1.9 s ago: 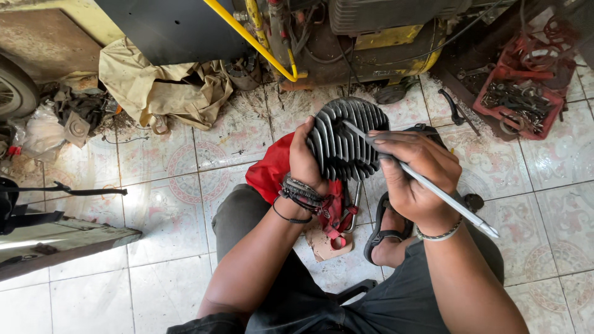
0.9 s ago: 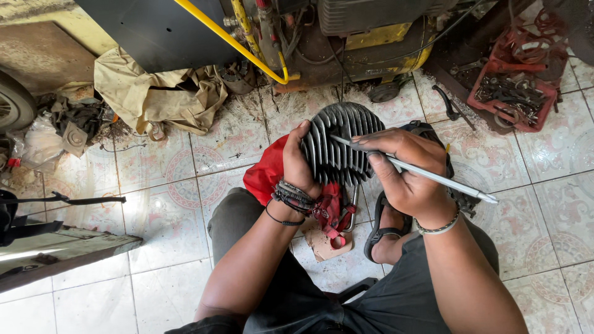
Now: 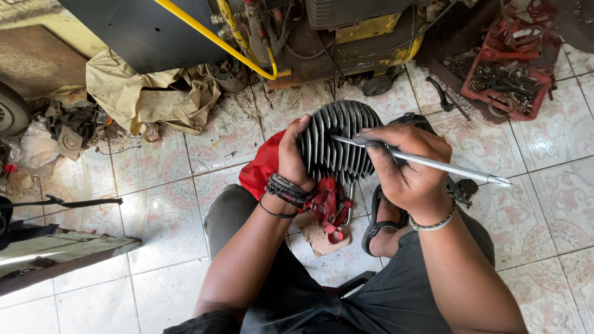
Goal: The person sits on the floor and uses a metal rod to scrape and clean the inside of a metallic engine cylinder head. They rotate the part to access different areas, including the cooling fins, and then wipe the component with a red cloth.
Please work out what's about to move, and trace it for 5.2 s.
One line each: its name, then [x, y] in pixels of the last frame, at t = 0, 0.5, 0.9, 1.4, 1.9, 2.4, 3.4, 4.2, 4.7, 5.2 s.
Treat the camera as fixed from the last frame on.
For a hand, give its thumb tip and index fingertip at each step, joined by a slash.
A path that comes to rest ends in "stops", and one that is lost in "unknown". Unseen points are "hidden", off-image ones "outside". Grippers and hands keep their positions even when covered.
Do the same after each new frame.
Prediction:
long metal screwdriver rod: [420, 161] [401, 166] [415, 160] [406, 164] [420, 167] [419, 163] [413, 140] [401, 153] [403, 166] [394, 165]
left hand: [308, 120]/[320, 125] [301, 121]/[314, 122] [304, 121]/[318, 121] [304, 124]/[319, 124] [310, 124]/[323, 125] [310, 123]/[323, 123] [312, 124]/[328, 127] [296, 123]/[312, 123] [294, 123]/[311, 121] [299, 121]/[316, 118]
right hand: [370, 141]/[368, 136] [354, 146]/[349, 139] [367, 141]/[361, 134] [355, 147]/[351, 139] [369, 144]/[364, 135] [368, 143]/[362, 136] [369, 131]/[361, 127] [360, 136]/[353, 131] [360, 141]/[355, 134] [353, 144]/[348, 136]

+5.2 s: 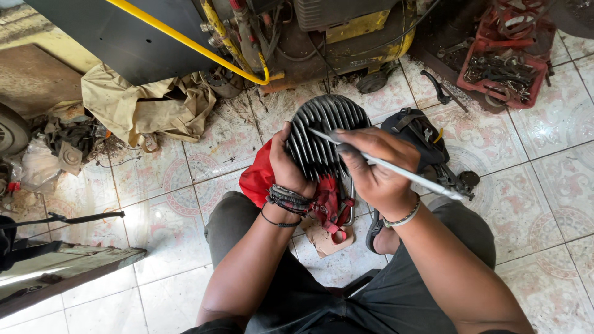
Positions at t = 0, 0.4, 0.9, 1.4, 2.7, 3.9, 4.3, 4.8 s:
finned metal cylinder head: [328, 137] [328, 137] [329, 138] [322, 135] [305, 124] [308, 126] stops
long metal screwdriver rod: [385, 163] [384, 170] [394, 162] [380, 169] [458, 138] [410, 139] [416, 137] [421, 125]
left hand: [292, 124]/[309, 120] [292, 124]/[309, 122] [294, 125]/[310, 123] [286, 124]/[306, 121] [259, 117]/[275, 110] [268, 119]/[282, 114] [270, 119]/[283, 115] [270, 116]/[290, 110]
right hand: [343, 144]/[337, 137] [337, 148]/[334, 138] [346, 139]/[346, 131] [340, 150]/[335, 138] [418, 119]/[413, 105] [366, 115]/[364, 112] [375, 112]/[370, 111] [380, 109]/[372, 104]

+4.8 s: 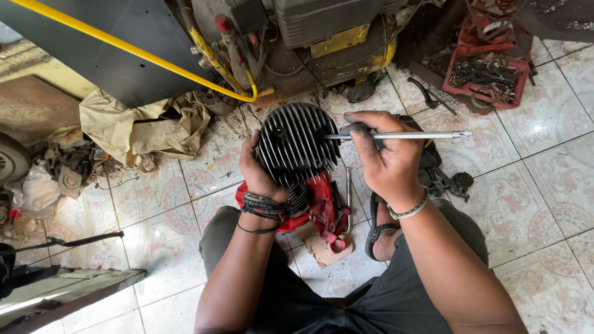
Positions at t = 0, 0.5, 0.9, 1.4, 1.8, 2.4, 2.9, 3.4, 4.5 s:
long metal screwdriver rod: [397, 135] [395, 159] [404, 156] [403, 155] [408, 145] [413, 150] [406, 152] [408, 163] [399, 146]
right hand: [357, 123]/[350, 119] [348, 141]/[342, 133] [355, 137]/[353, 129] [358, 139]/[353, 129] [358, 135]/[351, 131] [365, 134]/[358, 131] [364, 139]/[354, 124] [357, 145]/[353, 132] [353, 129]/[347, 126]

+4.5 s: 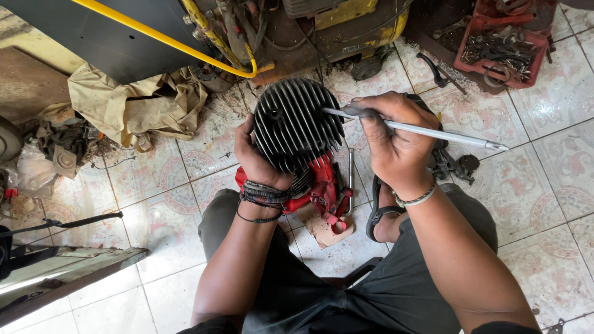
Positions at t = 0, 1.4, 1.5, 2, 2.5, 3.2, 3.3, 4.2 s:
finned metal cylinder head: [297, 124] [330, 147] [331, 150] [326, 141] [310, 142] [302, 184] [304, 193] [314, 154]
long metal screwdriver rod: [415, 129] [497, 114] [500, 111] [483, 104] [467, 107] [399, 114] [413, 116] [333, 122]
left hand: [253, 119]/[274, 109] [289, 125]/[295, 135] [293, 125]/[302, 137] [287, 121]/[300, 121] [271, 124]/[285, 127] [270, 173]/[273, 185] [282, 182]/[283, 185] [291, 130]/[298, 146]
right hand: [365, 109]/[358, 105] [521, 97]/[493, 75] [506, 96]/[481, 74] [480, 84]/[470, 67] [444, 94]/[436, 71] [368, 115]/[358, 111] [381, 115]/[365, 113] [331, 130]/[334, 133]

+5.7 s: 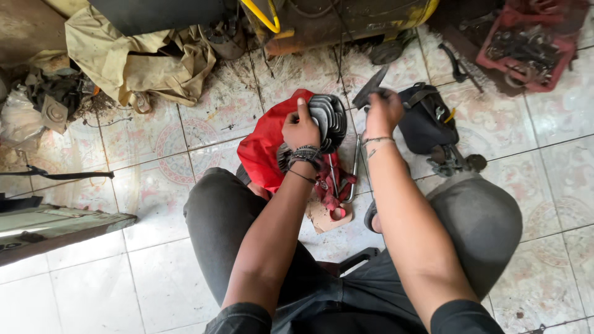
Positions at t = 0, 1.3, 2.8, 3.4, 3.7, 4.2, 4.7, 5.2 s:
finned metal cylinder head: [326, 121] [369, 218] [351, 227] [345, 224] [341, 234] [352, 233] [346, 230] [345, 227]
dark piece of sandpaper: [370, 86] [420, 145] [389, 198] [355, 200] [353, 196] [390, 196] [371, 202] [355, 197]
left hand: [302, 99]/[307, 114] [369, 176]/[365, 180] [343, 198]/[344, 205] [337, 198]/[343, 197] [340, 197]/[352, 196] [337, 197]/[344, 198] [335, 194]/[344, 195] [329, 186]/[344, 191]
right hand: [373, 95]/[376, 90] [422, 163]/[419, 143] [378, 208]/[376, 213] [360, 203]/[360, 208] [354, 209]/[354, 213] [404, 203]/[403, 198] [366, 214]/[362, 206] [363, 207]/[363, 207]

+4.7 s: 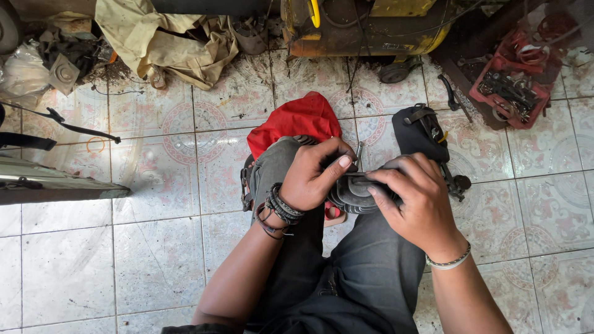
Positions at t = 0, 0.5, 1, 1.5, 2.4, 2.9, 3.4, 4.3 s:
finned metal cylinder head: [355, 192] [355, 189] [359, 191] [353, 190] [346, 188] [351, 188] [344, 187] [350, 191]
dark piece of sandpaper: [377, 173] [361, 171] [368, 172] [360, 160] [348, 154] [353, 164] stops
left hand: [351, 157]/[356, 162] [346, 150]/[356, 159] [349, 151]/[358, 160] [345, 147]/[359, 151] [335, 141]/[356, 147] [333, 136]/[355, 144] [336, 141]/[359, 150] [338, 143]/[356, 149]
right hand: [371, 184]/[368, 177] [367, 180]/[368, 180] [374, 177]/[380, 182] [368, 175]/[372, 178] [356, 171]/[352, 182] [362, 171]/[370, 179] [348, 173]/[350, 182] [361, 178]/[369, 181]

